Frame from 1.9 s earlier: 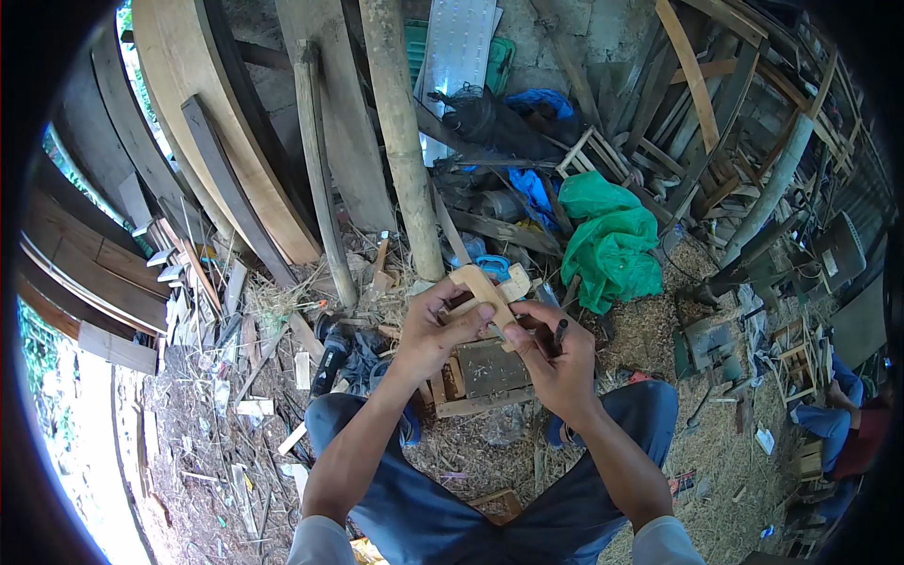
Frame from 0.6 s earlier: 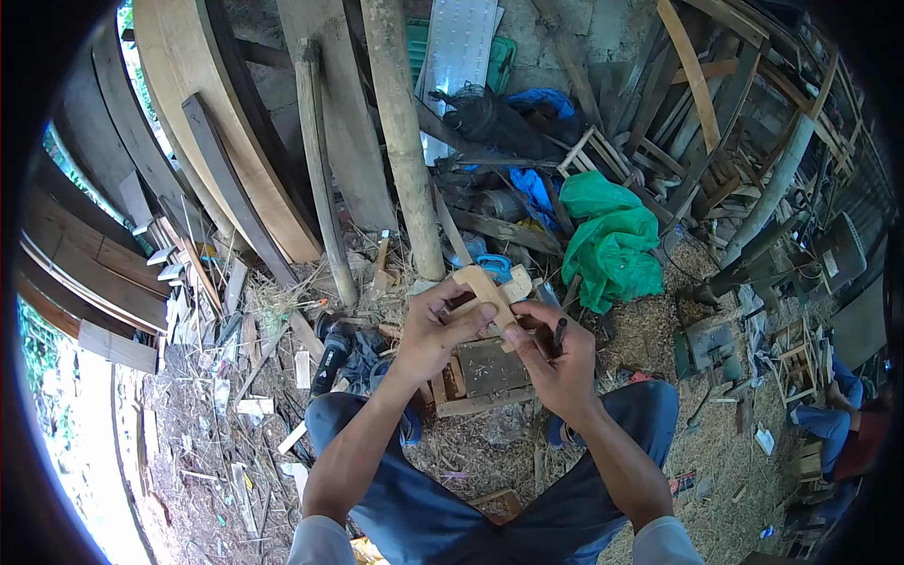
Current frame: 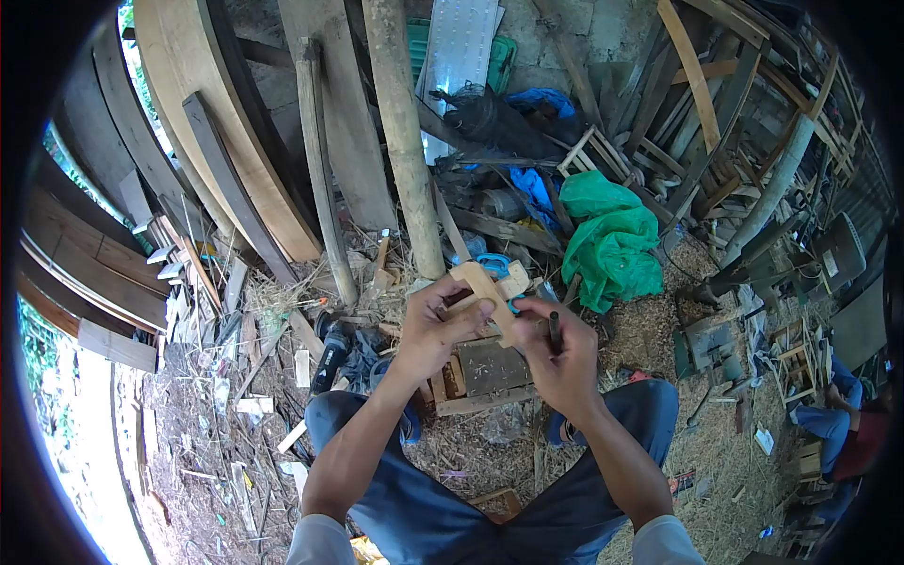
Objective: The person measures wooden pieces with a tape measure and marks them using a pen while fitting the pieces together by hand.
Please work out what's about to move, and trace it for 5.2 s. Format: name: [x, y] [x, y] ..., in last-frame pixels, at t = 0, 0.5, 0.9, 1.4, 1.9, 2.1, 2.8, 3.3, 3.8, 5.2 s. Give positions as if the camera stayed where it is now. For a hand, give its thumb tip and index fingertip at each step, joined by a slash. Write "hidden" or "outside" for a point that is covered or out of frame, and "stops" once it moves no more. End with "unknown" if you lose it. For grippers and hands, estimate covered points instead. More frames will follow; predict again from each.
black pen: [555, 332] [588, 346] [565, 345] [563, 349] [580, 326] [564, 334] [563, 352] stops
right hand: [525, 321]/[525, 306] [553, 322]/[550, 308] [531, 326]/[530, 311] [532, 326]/[527, 313] [540, 307]/[537, 299] [517, 320]/[517, 304] [509, 333]/[515, 313] stops

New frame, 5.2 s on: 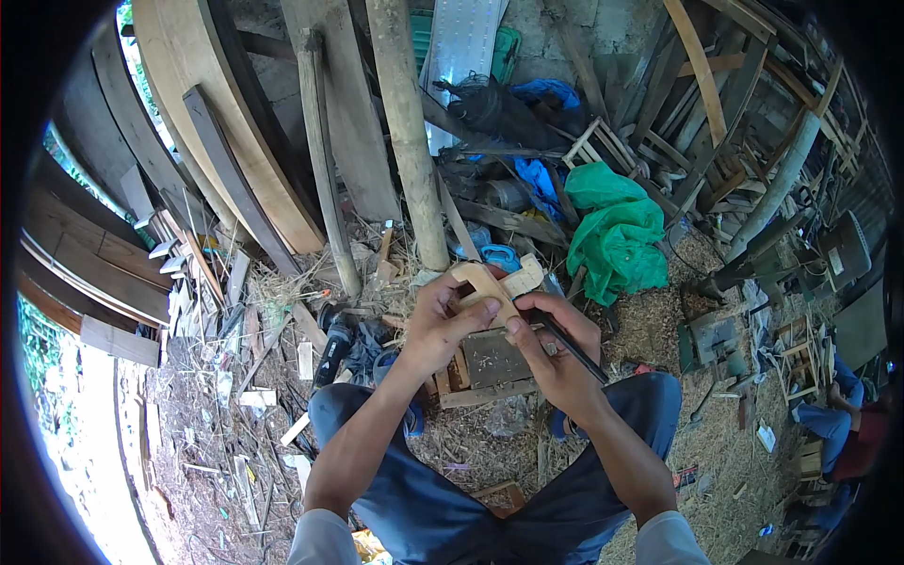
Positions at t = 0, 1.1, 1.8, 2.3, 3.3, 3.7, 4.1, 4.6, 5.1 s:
black pen: [569, 343] [569, 340] [577, 337] [580, 349] [588, 345] [555, 322] [557, 325] [572, 323] [574, 328]
right hand: [514, 325]/[521, 305] [514, 320]/[520, 302] [539, 318]/[544, 305] [533, 322]/[539, 312] [539, 316]/[540, 313] [520, 307]/[521, 301] [511, 320]/[522, 300] [523, 313]/[531, 289] [523, 313]/[532, 287]

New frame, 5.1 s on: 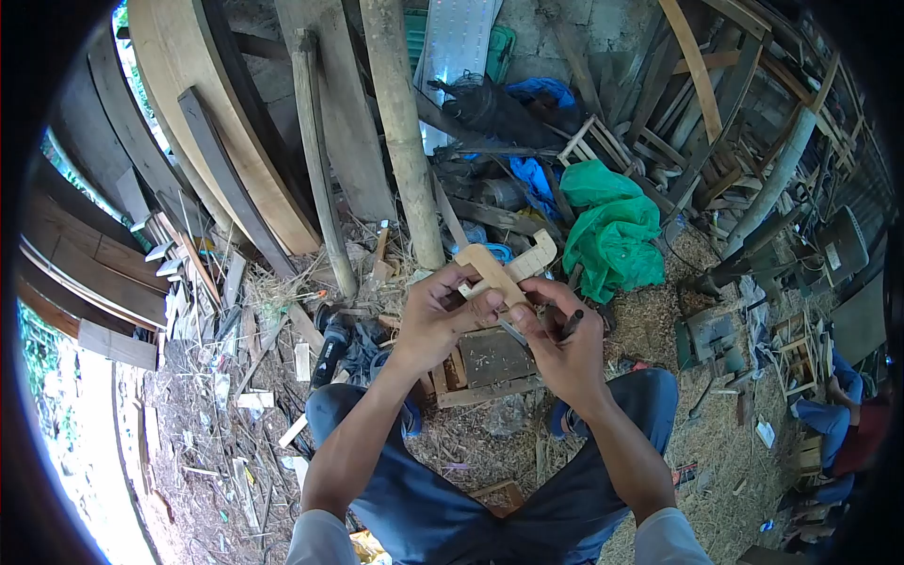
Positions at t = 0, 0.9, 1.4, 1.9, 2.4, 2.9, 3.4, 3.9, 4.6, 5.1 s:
black pen: [569, 325] [567, 327] [567, 326] [567, 326] [568, 322] [605, 322] [557, 333] [595, 336] [565, 311] [568, 316]
left hand: [497, 295]/[496, 274] [494, 297]/[493, 272] [494, 299]/[493, 275] [494, 299]/[491, 273] [488, 292]/[484, 270] [487, 292]/[483, 270] [486, 295]/[483, 275] [476, 287]/[471, 266] [483, 295]/[495, 264] [482, 294]/[493, 263]
right hand: [518, 311]/[527, 284] [516, 312]/[524, 288] [515, 311]/[524, 288] [514, 313]/[525, 287] [544, 294]/[535, 288] [597, 298]/[561, 311] [529, 316]/[530, 296] [550, 312]/[549, 308] [518, 308]/[527, 292] [519, 307]/[527, 292]

